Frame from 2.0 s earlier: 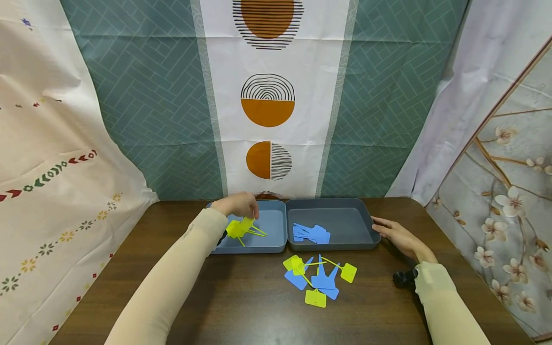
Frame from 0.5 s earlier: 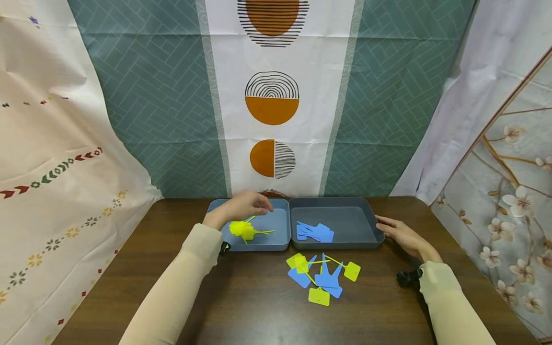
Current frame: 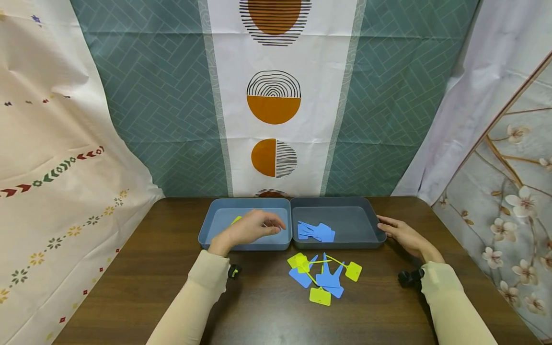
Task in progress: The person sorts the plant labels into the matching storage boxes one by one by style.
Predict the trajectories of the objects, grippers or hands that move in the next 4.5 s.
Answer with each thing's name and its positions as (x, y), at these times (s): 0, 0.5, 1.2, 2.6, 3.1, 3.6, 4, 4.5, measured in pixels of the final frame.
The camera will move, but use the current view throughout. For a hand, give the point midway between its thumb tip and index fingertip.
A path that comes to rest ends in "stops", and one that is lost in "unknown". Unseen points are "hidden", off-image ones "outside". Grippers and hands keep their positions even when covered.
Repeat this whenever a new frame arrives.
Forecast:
yellow plant label: (297, 262) (297, 262) (296, 264) (299, 270) (300, 264) (292, 244) (281, 230) (267, 219)
left hand: (280, 232) (296, 255) (298, 269) (297, 274) (298, 268) (290, 246) (278, 234) (265, 222)

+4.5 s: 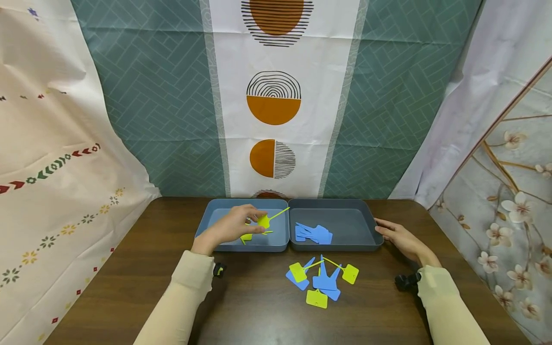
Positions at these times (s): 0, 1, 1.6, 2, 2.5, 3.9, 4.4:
yellow plant label: (266, 220) (244, 211) (240, 222) stops
left hand: (263, 223) (240, 213) (241, 220) (240, 216) (253, 213) (295, 249) (306, 269)

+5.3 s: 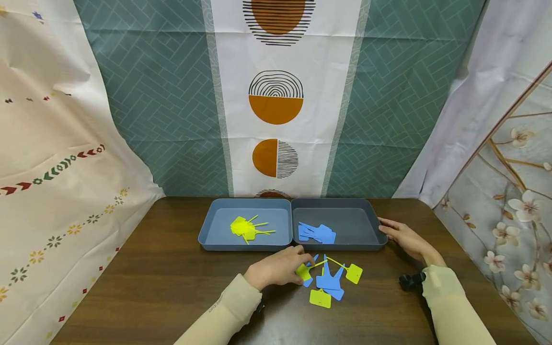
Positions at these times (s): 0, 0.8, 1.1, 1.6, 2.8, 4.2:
yellow plant label: (305, 271) (303, 257) (294, 245) (280, 232) (252, 216) (243, 226)
left hand: (307, 276) (303, 262) (294, 249) (279, 236) (251, 215) (272, 218)

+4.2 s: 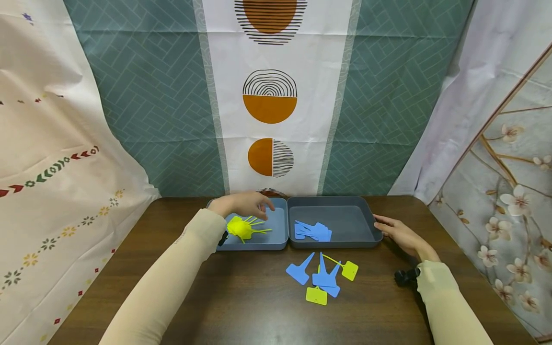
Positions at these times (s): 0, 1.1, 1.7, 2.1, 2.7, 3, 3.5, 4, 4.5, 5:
left hand: (268, 217) (299, 252) (301, 276) (301, 280) (298, 279) (299, 278) (297, 279) stops

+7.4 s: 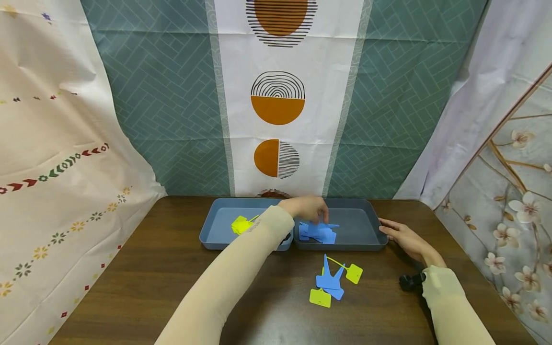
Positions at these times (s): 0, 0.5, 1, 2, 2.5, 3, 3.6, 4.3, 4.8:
left hand: (319, 224) (320, 225) (318, 219) (318, 236) (321, 255) (326, 271) (330, 283) (330, 289) (333, 286)

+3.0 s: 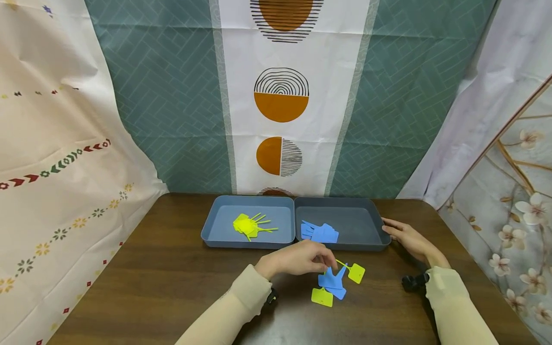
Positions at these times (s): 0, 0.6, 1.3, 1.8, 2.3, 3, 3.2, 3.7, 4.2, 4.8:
blue plant label: (329, 279) (332, 279) (331, 280) (334, 276) (334, 268) (327, 235) (327, 225) (329, 218) (327, 227) (326, 234)
left hand: (329, 271) (333, 283) (332, 289) (336, 285) (335, 276) (331, 242) (331, 233) (330, 223) stops

